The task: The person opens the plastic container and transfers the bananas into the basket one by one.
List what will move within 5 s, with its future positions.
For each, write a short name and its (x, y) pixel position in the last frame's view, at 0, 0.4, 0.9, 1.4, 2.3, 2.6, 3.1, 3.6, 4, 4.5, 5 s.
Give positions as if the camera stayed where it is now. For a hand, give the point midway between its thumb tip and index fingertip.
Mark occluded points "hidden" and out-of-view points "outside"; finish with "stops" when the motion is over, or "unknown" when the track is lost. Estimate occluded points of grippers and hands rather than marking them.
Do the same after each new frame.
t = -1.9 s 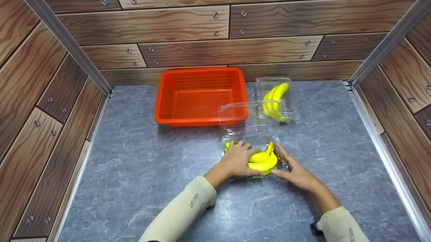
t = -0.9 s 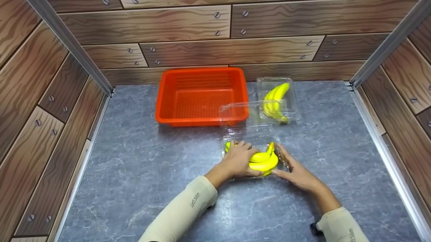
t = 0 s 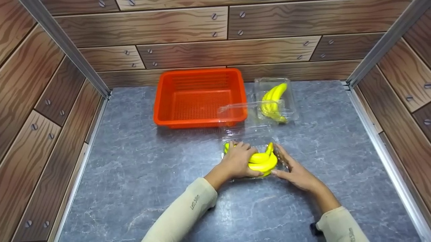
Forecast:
yellow banana bunch: (259, 161) (259, 161) (259, 161) (259, 161) (260, 161) (260, 159) (263, 155) (264, 155) (262, 152) (260, 150) (256, 143)
left hand: (265, 166) (264, 165) (264, 165) (264, 165) (264, 165) (265, 164) (268, 159) (269, 159) (267, 157) (264, 155) (261, 148)

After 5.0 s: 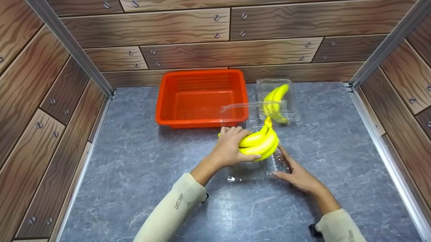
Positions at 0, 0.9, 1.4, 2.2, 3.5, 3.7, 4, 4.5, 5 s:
yellow banana bunch: (257, 143) (251, 139) (246, 135) (233, 128) (217, 114) (211, 108) (206, 103) (199, 97) (193, 93)
left hand: (262, 148) (256, 145) (250, 141) (237, 133) (220, 119) (216, 114) (210, 109) (205, 104) (200, 99)

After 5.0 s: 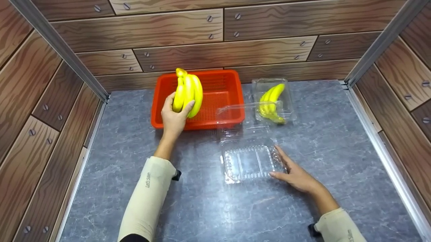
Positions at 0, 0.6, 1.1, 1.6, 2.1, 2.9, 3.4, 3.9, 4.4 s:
yellow banana bunch: (188, 95) (191, 94) (189, 101) (191, 110) stops
left hand: (195, 101) (198, 99) (197, 102) (199, 112) stops

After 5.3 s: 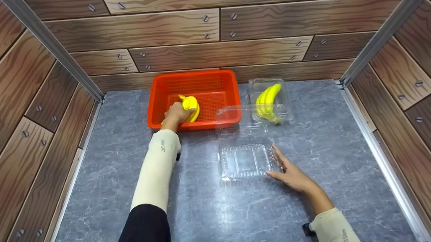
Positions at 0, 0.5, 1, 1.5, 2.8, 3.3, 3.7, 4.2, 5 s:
clear plastic clamshell container: (249, 149) (248, 149) (248, 149) (248, 149) (247, 149) (247, 149) (246, 148) (236, 150) (194, 158)
left hand: (196, 113) (199, 104) (211, 128) (221, 142) (226, 147) (226, 148) (223, 148) (215, 150) (176, 154)

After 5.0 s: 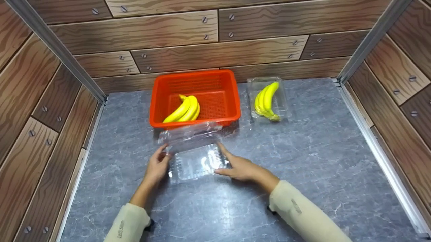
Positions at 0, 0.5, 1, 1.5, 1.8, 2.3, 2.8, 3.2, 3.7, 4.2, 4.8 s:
clear plastic clamshell container: (195, 155) (174, 164) (152, 163) (138, 157) (132, 150) (131, 150) (131, 146) (134, 146) (134, 142) (135, 138) (135, 134)
left hand: (177, 152) (158, 152) (139, 156) (126, 152) (123, 149) (122, 147) (120, 148) (122, 146) (118, 149) (126, 154) (127, 153)
right hand: (223, 157) (201, 160) (183, 160) (170, 158) (167, 154) (166, 155) (165, 153) (166, 151) (167, 148) (170, 145) (170, 144)

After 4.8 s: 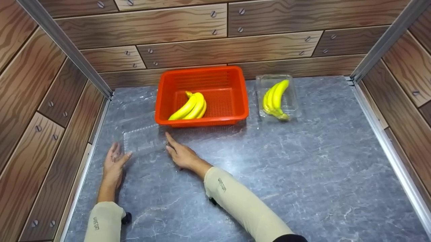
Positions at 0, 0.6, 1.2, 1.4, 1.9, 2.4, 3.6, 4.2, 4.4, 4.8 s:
clear plastic clamshell container: (140, 130) (139, 121) stops
left hand: (132, 150) (130, 140) (130, 137) (130, 138) (130, 139) (140, 147) (215, 145) (230, 142) (230, 143) (233, 142)
right hand: (175, 142) (175, 143) (175, 145) (175, 145) (176, 150) (210, 152) (296, 117) (294, 108) (295, 109) (297, 110)

